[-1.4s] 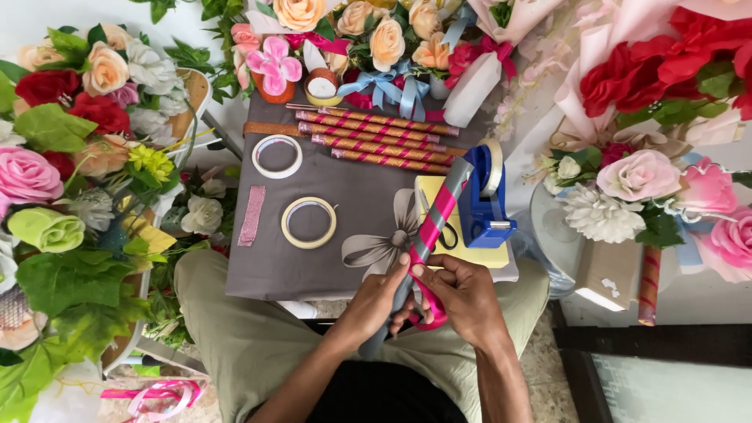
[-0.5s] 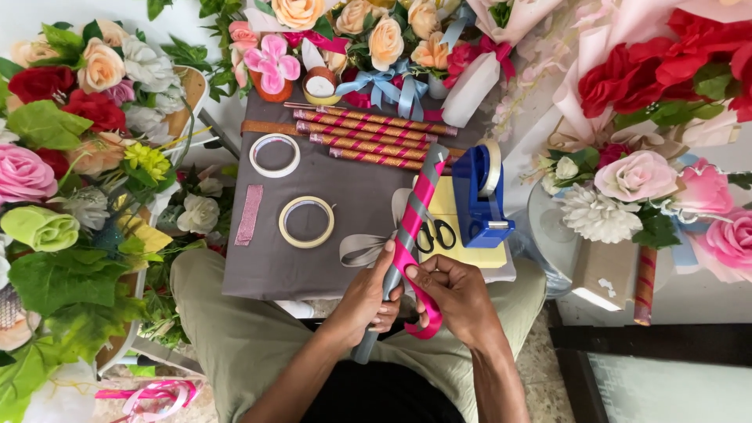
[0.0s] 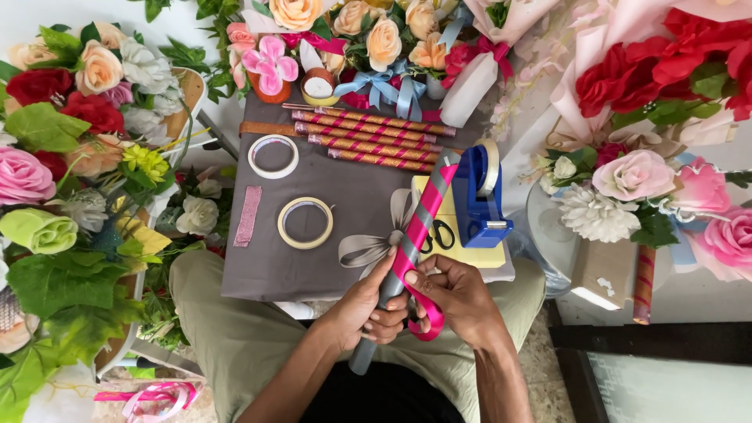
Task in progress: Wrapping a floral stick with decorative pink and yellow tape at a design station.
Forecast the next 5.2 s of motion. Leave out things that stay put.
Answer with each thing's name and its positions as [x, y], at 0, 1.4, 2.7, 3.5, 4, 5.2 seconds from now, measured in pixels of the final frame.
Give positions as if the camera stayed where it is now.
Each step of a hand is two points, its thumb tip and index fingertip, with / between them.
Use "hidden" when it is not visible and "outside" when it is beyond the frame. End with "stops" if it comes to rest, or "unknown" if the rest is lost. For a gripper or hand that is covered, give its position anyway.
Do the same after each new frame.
gray paper-wrapped stick: [405, 258] [405, 247] [412, 251] [417, 243] [408, 239] [428, 238]
bright pink ribbon: [408, 254] [407, 252] [411, 251] [418, 243] [407, 242] [428, 238]
left hand: [395, 246]/[388, 305] [392, 245]/[391, 301] [397, 247]/[406, 313] [406, 248]/[396, 304] [393, 237]/[388, 297] [410, 253]/[414, 308]
right hand: [410, 279]/[413, 285] [407, 275]/[406, 285] [412, 279]/[402, 271] [409, 269]/[402, 266] [409, 272]/[411, 287] [414, 271]/[410, 269]

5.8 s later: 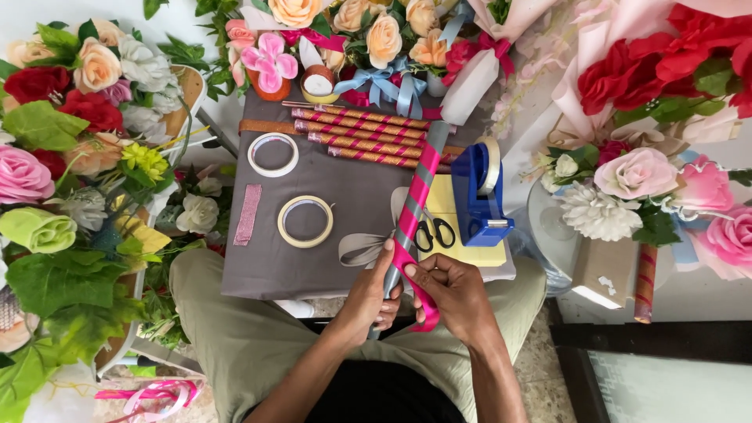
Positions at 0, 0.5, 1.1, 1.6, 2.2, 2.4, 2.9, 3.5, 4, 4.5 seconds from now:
gray paper-wrapped stick: [407, 229] [414, 234] [423, 233] [427, 227] [412, 222] [415, 224] [417, 227] [423, 221] [404, 214] [412, 216]
bright pink ribbon: [408, 228] [416, 234] [423, 234] [426, 232] [412, 223] [415, 225] [416, 233] [421, 227] [403, 220] [411, 222]
left hand: [390, 237]/[388, 295] [396, 244]/[389, 304] [399, 242]/[415, 312] [406, 251]/[406, 306] [388, 237]/[393, 298] [390, 239]/[392, 299] [389, 247]/[385, 302] [402, 246]/[409, 303] [384, 235]/[393, 291] [383, 237]/[389, 296]
right hand: [408, 271]/[411, 284] [411, 276]/[411, 287] [412, 278]/[404, 273] [412, 268]/[407, 264] [410, 271]/[410, 282] [411, 272]/[409, 283] [405, 278]/[397, 275] [408, 268]/[406, 264] [406, 270]/[405, 276] [409, 271]/[409, 281]

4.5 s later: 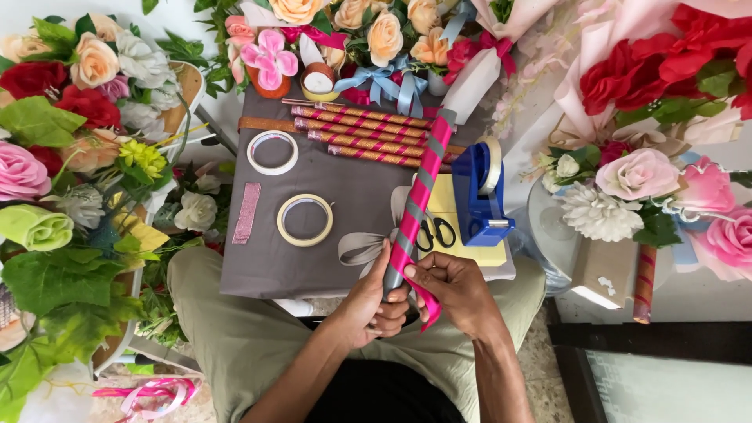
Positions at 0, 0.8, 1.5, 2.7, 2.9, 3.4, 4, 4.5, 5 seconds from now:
gray paper-wrapped stick: [412, 215] [434, 210] [409, 207] [424, 211] [420, 210] [409, 204] [412, 205] [423, 209] [421, 210]
bright pink ribbon: [411, 221] [435, 207] [406, 219] [423, 213] [420, 210] [409, 204] [413, 203] [421, 213] [420, 213]
left hand: [384, 236]/[389, 295] [401, 244]/[417, 305] [387, 236]/[395, 291] [397, 251]/[412, 308] [399, 252]/[408, 300] [388, 241]/[395, 294] [384, 235]/[383, 293] [390, 251]/[417, 296] [394, 249]/[398, 298]
right hand: [409, 270]/[409, 280] [411, 268]/[407, 261] [404, 272]/[402, 273] [407, 273]/[402, 267] [405, 272]/[399, 266] [406, 274]/[403, 275] [403, 273]/[404, 279] [402, 281]/[395, 280] [401, 275]/[397, 275]

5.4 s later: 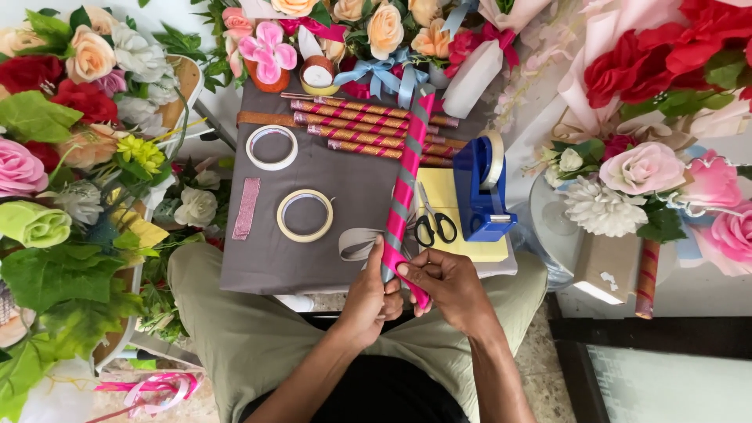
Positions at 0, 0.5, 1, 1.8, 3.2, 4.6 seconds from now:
gray paper-wrapped stick: [404, 193] [414, 191] [428, 196] [358, 205] [318, 244] [324, 251]
bright pink ribbon: [404, 194] [413, 196] [424, 207] [361, 211] [327, 249] [324, 251]
left hand: [380, 236]/[385, 284] [383, 238]/[384, 294] [423, 244]/[445, 283] [396, 267]/[398, 266] [371, 251]/[372, 272] [384, 256]/[390, 275]
right hand: [401, 270]/[401, 279] [403, 274]/[403, 277] [408, 286]/[397, 280] [458, 272]/[423, 273] [403, 281]/[400, 289] [408, 280]/[404, 291]

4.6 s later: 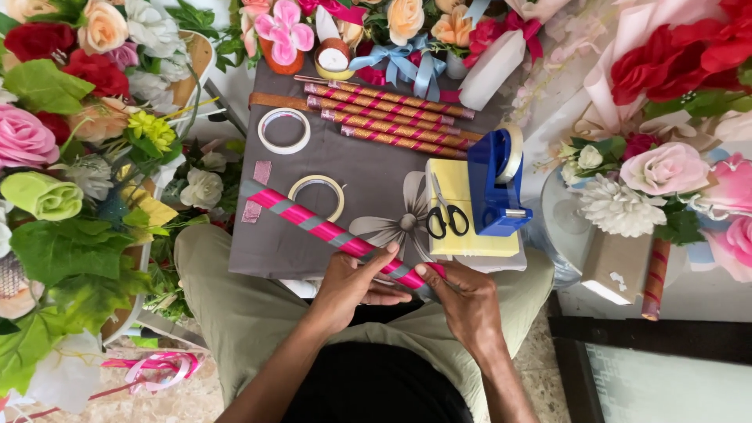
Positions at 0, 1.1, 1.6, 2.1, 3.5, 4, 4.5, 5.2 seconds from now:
gray paper-wrapped stick: [338, 239] [327, 250] [322, 256] [327, 255] [323, 251] [310, 247] [298, 270] [289, 306]
bright pink ribbon: [338, 239] [327, 250] [322, 256] [327, 255] [326, 252] [316, 251] [303, 272] [293, 307]
left hand: [400, 247]/[403, 266] [411, 280]/[392, 268] [414, 291]/[395, 273] [405, 265]/[399, 274] [410, 271]/[406, 259] [402, 286]/[401, 273] [400, 317]/[386, 294] [385, 335]/[372, 319]
right hand: [422, 272]/[416, 283] [424, 271]/[413, 275] [426, 276]/[418, 276] [428, 277]/[421, 277] [420, 286]/[425, 264] [417, 292]/[415, 276] [402, 308]/[400, 295] [431, 285]/[423, 282]

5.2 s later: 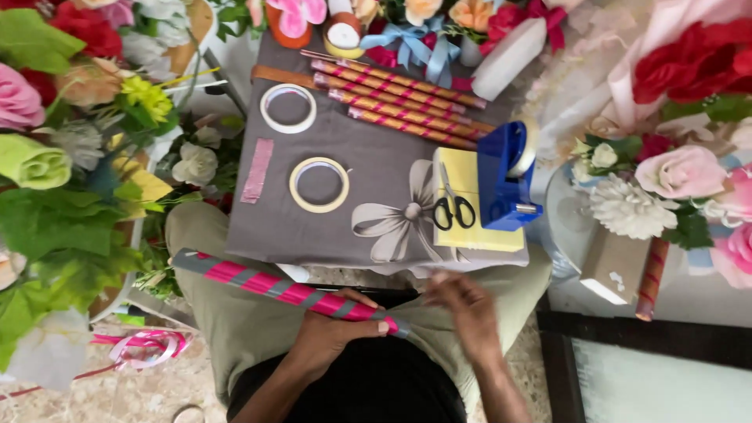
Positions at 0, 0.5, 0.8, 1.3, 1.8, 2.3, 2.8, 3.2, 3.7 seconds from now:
gray paper-wrapped stick: [290, 293] [304, 281] [305, 275] [304, 264] [306, 258] [306, 258] [293, 268] [295, 267] [284, 287]
bright pink ribbon: [294, 294] [310, 282] [312, 277] [312, 267] [313, 261] [313, 261] [303, 270] [303, 272] [290, 290]
small piece of clear tape: hidden [485, 248] [485, 249] [440, 299] [427, 299] [423, 302] hidden hidden hidden
left hand: [388, 326]/[374, 309] [413, 319]/[399, 300] [416, 318]/[404, 293] [418, 315]/[404, 289] [416, 307]/[405, 284] [418, 310]/[405, 285] [404, 320]/[393, 297] [400, 324]/[387, 304] [374, 347]/[363, 324]
right hand: [436, 277]/[427, 274] [490, 249]/[486, 252] [490, 247]/[489, 252] [449, 307]/[445, 304] [433, 301]/[430, 302] [427, 304]/[428, 302] [416, 313]/[407, 304] [404, 324]/[407, 319] [382, 339]/[390, 338]

